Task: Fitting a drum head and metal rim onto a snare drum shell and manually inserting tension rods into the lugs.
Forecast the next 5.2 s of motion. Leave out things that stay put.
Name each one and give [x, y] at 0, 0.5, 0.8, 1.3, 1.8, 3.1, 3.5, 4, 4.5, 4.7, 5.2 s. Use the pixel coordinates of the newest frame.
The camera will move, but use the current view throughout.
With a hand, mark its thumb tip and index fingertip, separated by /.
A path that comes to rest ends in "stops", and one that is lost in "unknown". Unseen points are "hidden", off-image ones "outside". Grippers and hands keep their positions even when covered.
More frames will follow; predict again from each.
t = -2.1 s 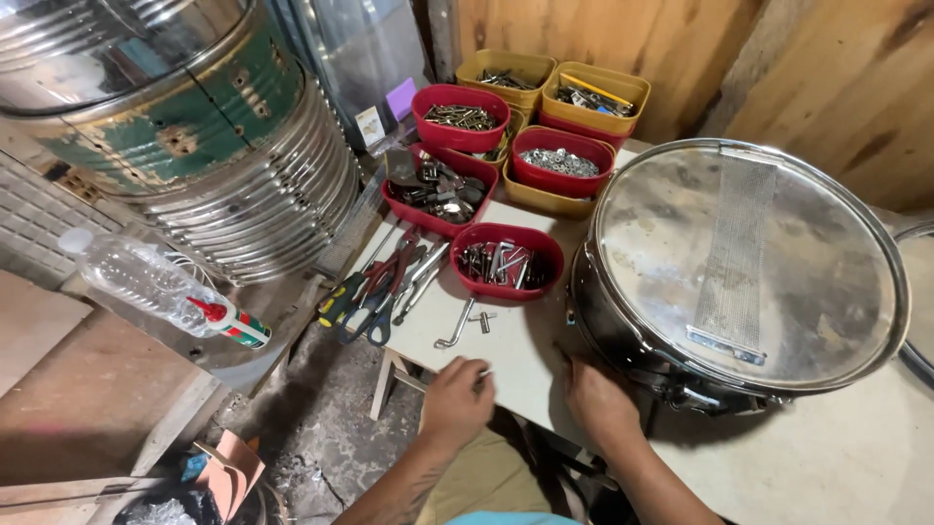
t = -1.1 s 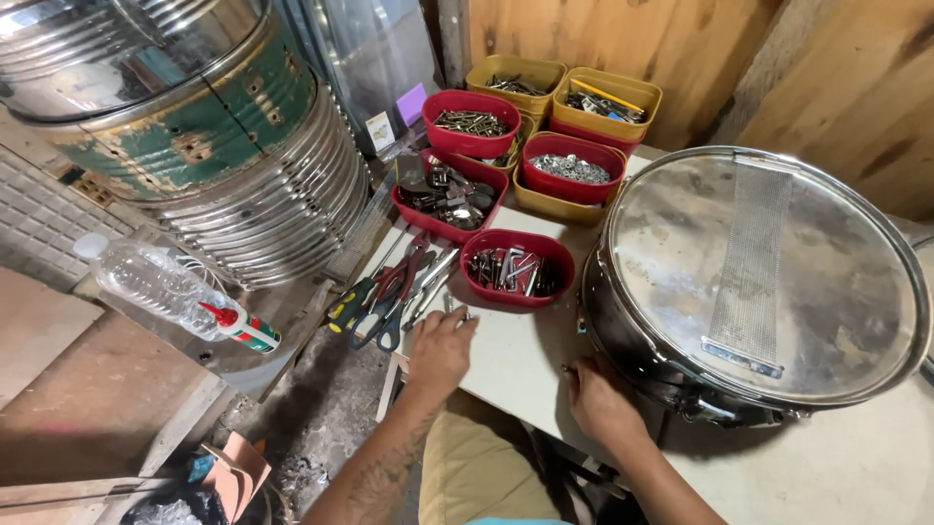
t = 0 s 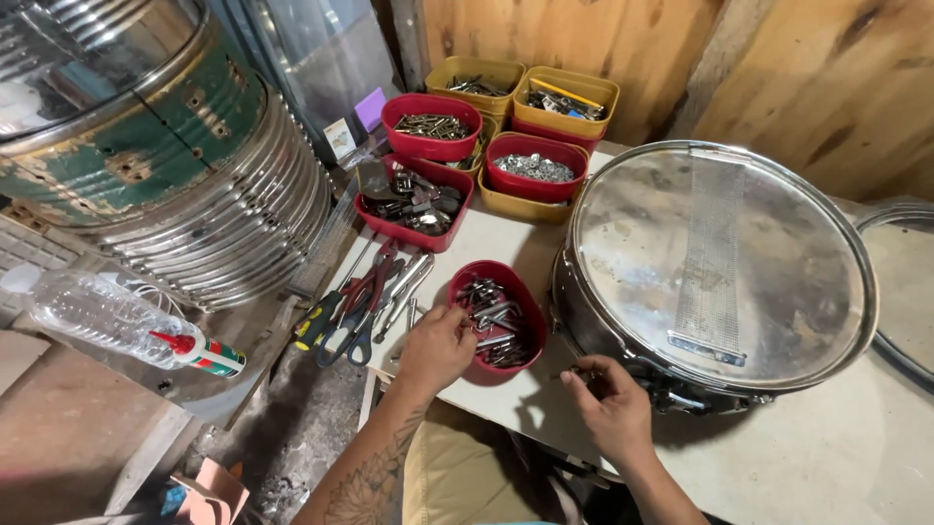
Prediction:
small oil bottle with red nozzle: [207, 354] [207, 354] [206, 353] [258, 334] [452, 349] [467, 347] stops
steel tension rod: [581, 373] [544, 357] [532, 353] [530, 353] [528, 355] stops
left hand: [470, 329]/[468, 325] [238, 323]/[160, 342] [210, 340]/[90, 369] [281, 334]/[256, 322] [434, 363]/[451, 327] [443, 361]/[471, 326] [442, 360]/[471, 326] stops
right hand: [568, 377]/[577, 366] [552, 368]/[561, 366] [544, 363]/[553, 359] [541, 363]/[548, 357] [541, 365]/[547, 356] [530, 367]/[536, 359] stops

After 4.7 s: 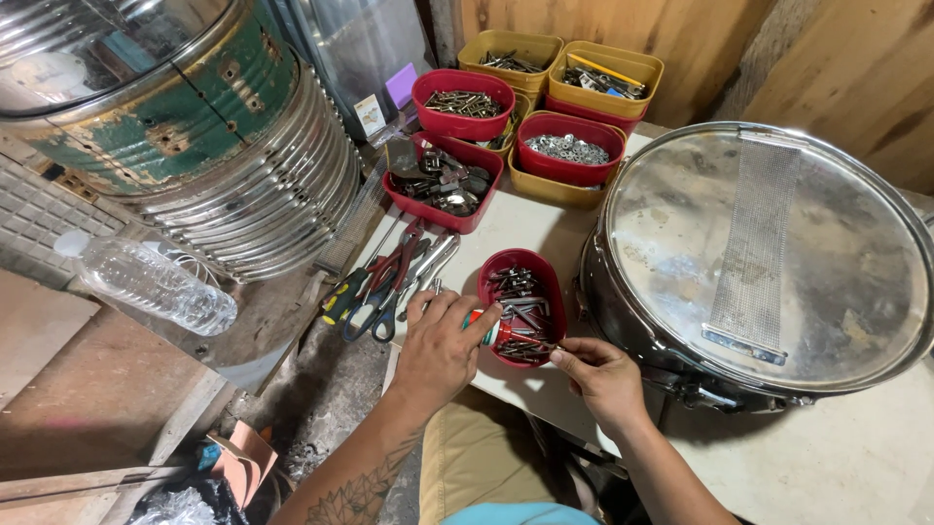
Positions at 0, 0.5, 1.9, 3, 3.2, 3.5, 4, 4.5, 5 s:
small oil bottle with red nozzle: [490, 328] [488, 327] [449, 328] [457, 325] stops
steel tension rod: [546, 344] [546, 344] [624, 395] [719, 388] [707, 370] [693, 344] [677, 339] [657, 337] [650, 342]
left hand: [466, 339]/[496, 307] [461, 336]/[492, 307] [477, 346]/[439, 304] [626, 384]/[611, 379] [623, 379]/[611, 375] [633, 384]/[615, 372] [626, 361]/[613, 368] [649, 372]/[620, 366] [644, 369]/[627, 358]
right hand: [554, 353]/[560, 347] [556, 352]/[563, 346] [640, 413]/[646, 404] [743, 403]/[751, 395] [727, 380]/[744, 374] [712, 356]/[731, 343] [701, 351]/[707, 337] [670, 339]/[668, 330] [663, 336]/[665, 333]

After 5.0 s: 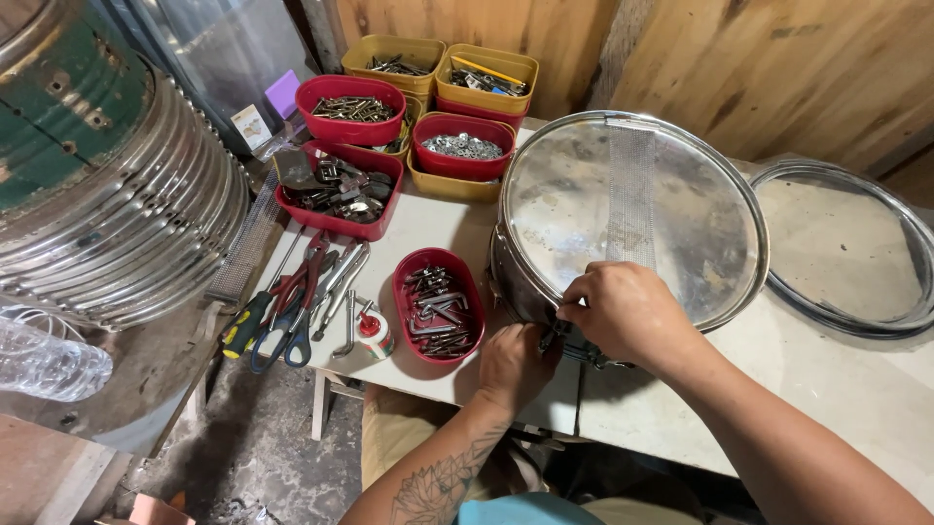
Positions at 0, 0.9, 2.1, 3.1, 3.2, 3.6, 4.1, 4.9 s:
steel tension rod: [558, 315] [560, 313] [552, 313] [561, 316] [563, 318] [577, 313] [570, 321] [582, 312]
left hand: [559, 342]/[543, 335] [544, 346]/[534, 339] [546, 349]/[535, 342] [544, 343]/[525, 348] [552, 344]/[524, 346] [574, 317]/[565, 310] [575, 335]/[556, 327] [583, 310]/[575, 305]
right hand: [567, 308]/[569, 305] [570, 308]/[572, 304] [559, 307]/[586, 309] [543, 368]/[551, 394] [543, 368]/[548, 394] [539, 360]/[537, 357] stops

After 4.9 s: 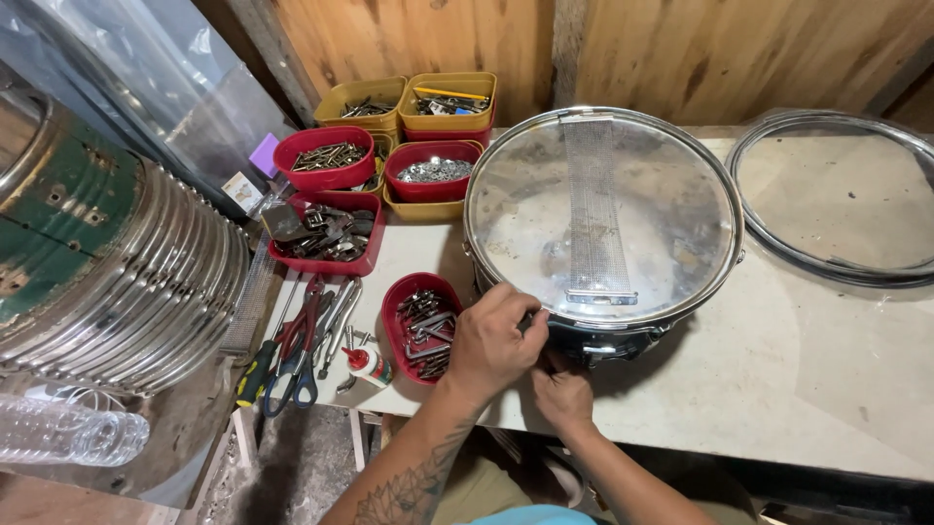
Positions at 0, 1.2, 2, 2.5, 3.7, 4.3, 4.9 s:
left hand: [543, 314]/[537, 310] [540, 317]/[547, 286] [539, 321]/[537, 315] [542, 320]/[535, 314] [533, 318]/[541, 305] [531, 318]/[535, 303] [541, 314]/[529, 300]

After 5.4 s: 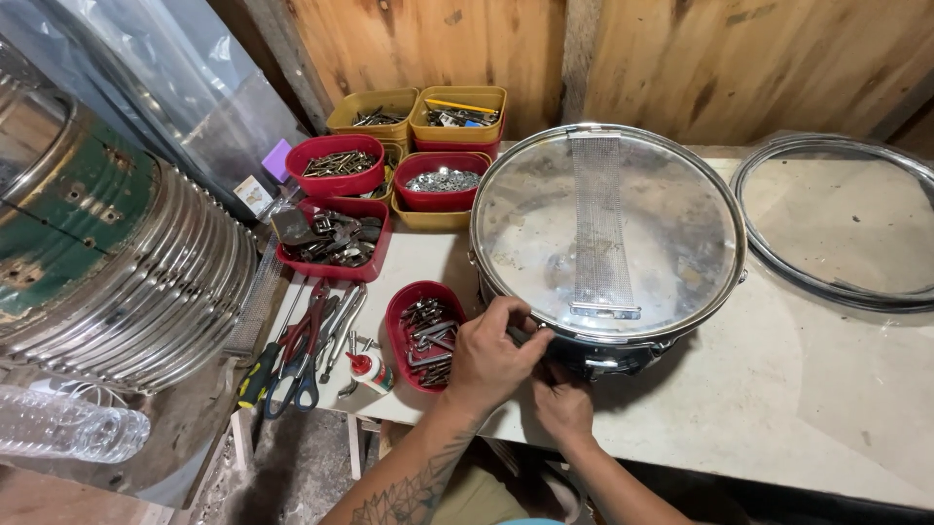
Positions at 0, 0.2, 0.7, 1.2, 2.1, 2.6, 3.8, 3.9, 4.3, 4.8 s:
right hand: [536, 372]/[536, 359] [538, 376]/[539, 370] [540, 379]/[541, 402] [539, 380]/[543, 408] [539, 382]/[543, 412] [542, 385]/[543, 410] [541, 383]/[547, 412] [541, 383]/[547, 413] [542, 384]/[546, 413] [542, 382]/[539, 396]

